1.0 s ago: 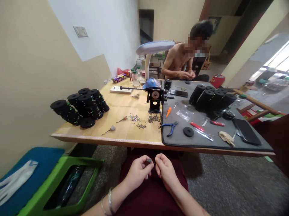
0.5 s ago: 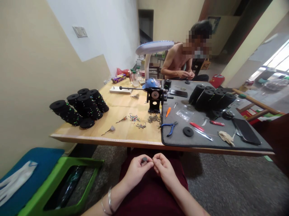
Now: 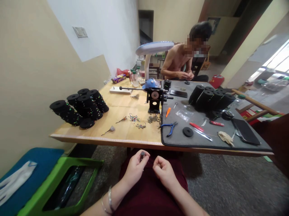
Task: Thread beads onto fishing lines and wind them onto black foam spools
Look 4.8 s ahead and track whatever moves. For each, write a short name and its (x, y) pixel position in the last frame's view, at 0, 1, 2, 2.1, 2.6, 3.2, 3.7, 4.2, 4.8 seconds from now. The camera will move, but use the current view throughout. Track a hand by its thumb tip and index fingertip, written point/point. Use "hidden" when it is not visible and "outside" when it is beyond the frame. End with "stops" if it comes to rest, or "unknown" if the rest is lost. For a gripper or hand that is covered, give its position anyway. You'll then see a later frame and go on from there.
gray-tipped bead threader with white stem: (143, 155) (141, 157) (143, 158) (142, 158) (147, 165) (147, 164) (145, 160) stops
left hand: (148, 155)/(148, 155) (151, 158)/(149, 163) (149, 160)/(149, 161) (148, 160)/(149, 160) (153, 162)/(150, 166) (153, 161)/(150, 165) (151, 158)/(148, 163) (151, 157)/(148, 162) (151, 160)/(149, 164)
right hand: (155, 167)/(157, 169) (152, 161)/(151, 163) (154, 159)/(156, 163) (154, 159)/(156, 163) (152, 158)/(154, 163) (152, 158)/(154, 163) (151, 160)/(153, 167) (151, 161)/(152, 167) (151, 159)/(152, 164)

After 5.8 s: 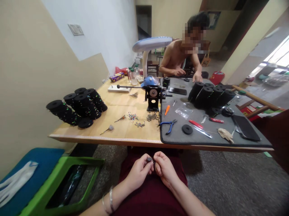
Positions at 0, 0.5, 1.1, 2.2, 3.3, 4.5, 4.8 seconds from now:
gray-tipped bead threader with white stem: (149, 160) (147, 159) (144, 159) (139, 157) (138, 144) (128, 132) (126, 129)
left hand: (154, 161)/(152, 165) (153, 164)/(151, 164) (152, 161)/(152, 163) (148, 159)/(149, 156) (143, 144)/(142, 149) (148, 119)/(149, 121) (150, 146)/(150, 146)
right hand: (154, 155)/(155, 159) (155, 154)/(157, 157) (153, 157)/(154, 160) (152, 158)/(154, 163) (150, 154)/(155, 158) (161, 151)/(162, 156) (156, 156)/(158, 161)

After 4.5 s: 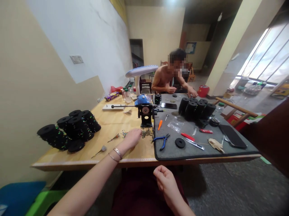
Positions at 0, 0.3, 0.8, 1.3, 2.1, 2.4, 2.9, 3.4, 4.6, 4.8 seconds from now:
left hand: (141, 136)/(142, 137) (143, 165)/(143, 164) (139, 176)/(140, 175) (139, 175)/(140, 175) (140, 175)/(140, 175) (141, 176)/(142, 177) (140, 173)/(139, 176) (136, 167)/(133, 168) (140, 172)/(140, 176) (130, 164)/(131, 168)
right hand: (154, 168)/(157, 174) (150, 176)/(152, 182) (139, 181)/(144, 188) (138, 181)/(143, 187) (139, 178)/(143, 185) (140, 176)/(143, 183) (141, 178)/(143, 183) (149, 175)/(147, 181) (142, 178)/(143, 183) (142, 175)/(146, 181)

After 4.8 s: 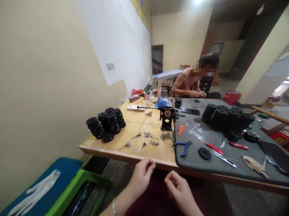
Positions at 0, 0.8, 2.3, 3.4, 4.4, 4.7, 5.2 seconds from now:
gray-tipped bead threader with white stem: (142, 146) (159, 183) (162, 187) (155, 178) (157, 179) (156, 179) (158, 181)
left hand: (153, 164)/(153, 167) (162, 183)/(159, 181) (167, 186)/(164, 189) (161, 180)/(159, 182) (158, 180)/(159, 182) (158, 180)/(159, 182) (160, 182)/(161, 185)
right hand: (164, 178)/(168, 185) (168, 176)/(170, 182) (163, 179)/(167, 186) (162, 184)/(165, 191) (162, 183)/(166, 191) (162, 183)/(166, 191) (163, 181)/(166, 188)

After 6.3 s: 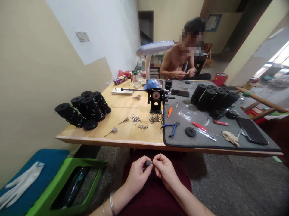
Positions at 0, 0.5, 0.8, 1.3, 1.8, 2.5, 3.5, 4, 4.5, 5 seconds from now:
gray-tipped bead threader with white stem: (149, 163) (148, 161) (144, 162) (142, 156) (140, 157) (145, 159) (150, 164) (151, 164) (146, 160) (146, 159)
left hand: (153, 164)/(152, 167) (154, 162)/(152, 166) (154, 162)/(153, 165) (147, 155)/(148, 155) (146, 157)/(147, 157) (150, 161)/(149, 166) (153, 162)/(150, 163) (156, 163)/(152, 165) (152, 159)/(150, 162) (153, 159)/(150, 162)
right hand: (152, 158)/(155, 162) (155, 157)/(157, 160) (154, 158)/(156, 161) (154, 167)/(156, 168) (156, 160)/(158, 163) (152, 164)/(150, 163) (154, 156)/(156, 161) (153, 157)/(155, 162) (153, 158)/(155, 164) (150, 164)/(153, 170)

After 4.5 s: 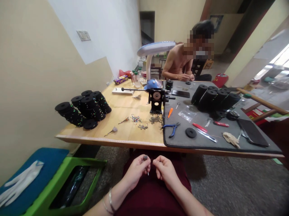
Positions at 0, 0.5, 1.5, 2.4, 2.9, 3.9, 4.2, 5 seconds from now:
gray-tipped bead threader with white stem: (146, 161) (145, 159) (148, 162) (145, 161) (143, 155) (142, 155) (143, 155) (118, 114)
left hand: (152, 159)/(150, 163) (152, 159)/(149, 163) (152, 163)/(150, 168) (153, 162)/(153, 166) (148, 155)/(150, 157) (152, 156)/(150, 160) (152, 155)/(150, 160) (120, 115)/(121, 116)
right hand: (153, 158)/(155, 165) (149, 165)/(153, 170) (151, 160)/(153, 164) (154, 158)/(156, 162) (154, 167)/(155, 168) (153, 161)/(155, 166) (156, 157)/(153, 159) (159, 155)/(160, 159)

